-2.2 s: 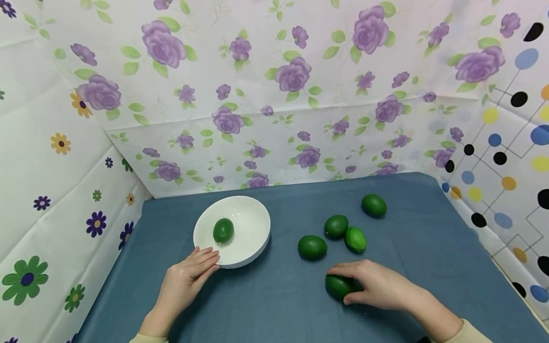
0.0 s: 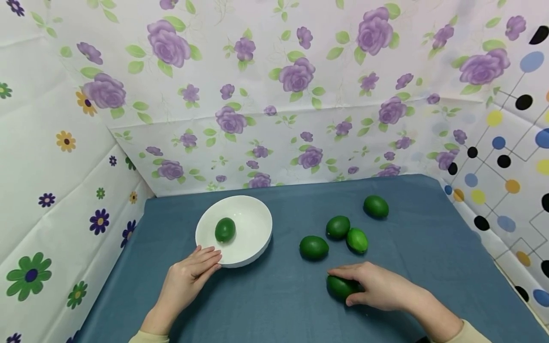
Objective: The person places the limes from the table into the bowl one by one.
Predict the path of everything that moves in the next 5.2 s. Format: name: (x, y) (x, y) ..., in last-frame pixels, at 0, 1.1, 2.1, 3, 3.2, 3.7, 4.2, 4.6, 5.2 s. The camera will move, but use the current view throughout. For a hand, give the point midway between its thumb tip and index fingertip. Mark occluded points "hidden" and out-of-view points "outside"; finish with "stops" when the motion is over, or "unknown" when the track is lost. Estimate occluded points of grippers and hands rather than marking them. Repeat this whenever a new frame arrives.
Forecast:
dark green lime: hidden hidden (342, 287) (332, 273) (328, 270) (314, 265) (304, 260) (300, 259) (296, 263)

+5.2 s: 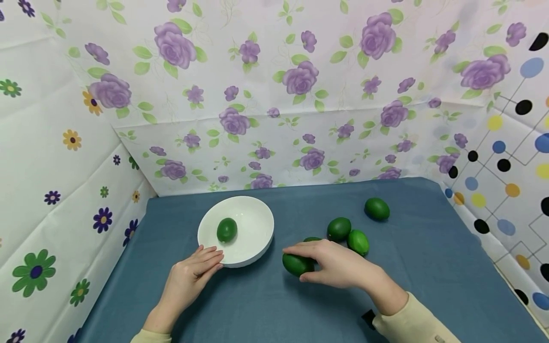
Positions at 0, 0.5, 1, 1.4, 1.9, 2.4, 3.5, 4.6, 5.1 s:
dark green lime: (298, 263) (299, 264) (298, 264) (290, 262) (282, 258) (274, 251) (261, 242) (255, 231) (252, 229)
right hand: (287, 264) (287, 265) (286, 263) (279, 262) (270, 258) (262, 251) (250, 242) (244, 229) (242, 227)

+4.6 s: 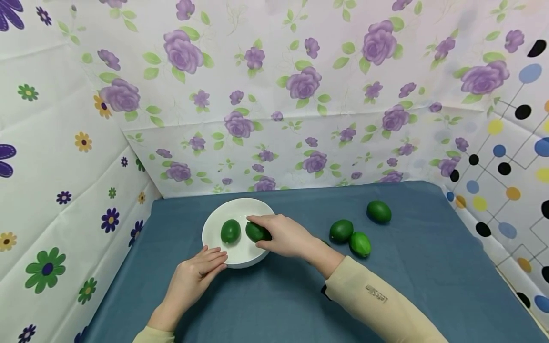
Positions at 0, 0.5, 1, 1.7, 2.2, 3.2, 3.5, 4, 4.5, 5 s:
dark green lime: (259, 232) (256, 230) (255, 228) (255, 225) (251, 223) (245, 223) stops
right hand: (248, 230) (246, 228) (245, 227) (246, 224) (244, 221) (237, 220) stops

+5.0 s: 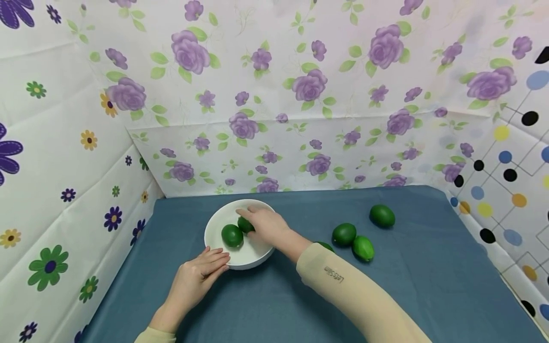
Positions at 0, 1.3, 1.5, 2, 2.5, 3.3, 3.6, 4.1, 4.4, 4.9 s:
right hand: (240, 222) (280, 223) (284, 224) (303, 224) (312, 226) (316, 227) (321, 227) (328, 226) (331, 226) (332, 229)

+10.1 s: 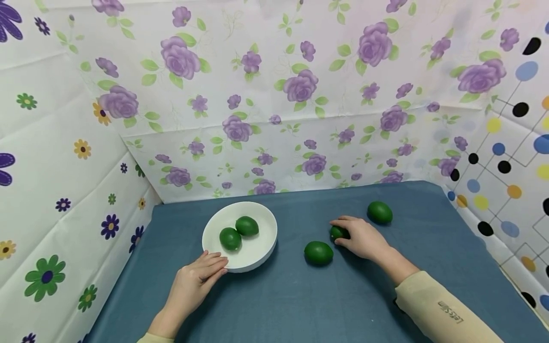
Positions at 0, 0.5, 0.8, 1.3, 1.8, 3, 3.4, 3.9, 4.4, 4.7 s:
dark green lime: (341, 233) (341, 234) (341, 233) (342, 227) (339, 225) (322, 226) (314, 226) (310, 229) (304, 228) (299, 228)
right hand: (328, 230) (328, 230) (328, 230) (327, 224) (326, 223) (309, 224) (301, 224) (296, 227) (291, 227) (287, 228)

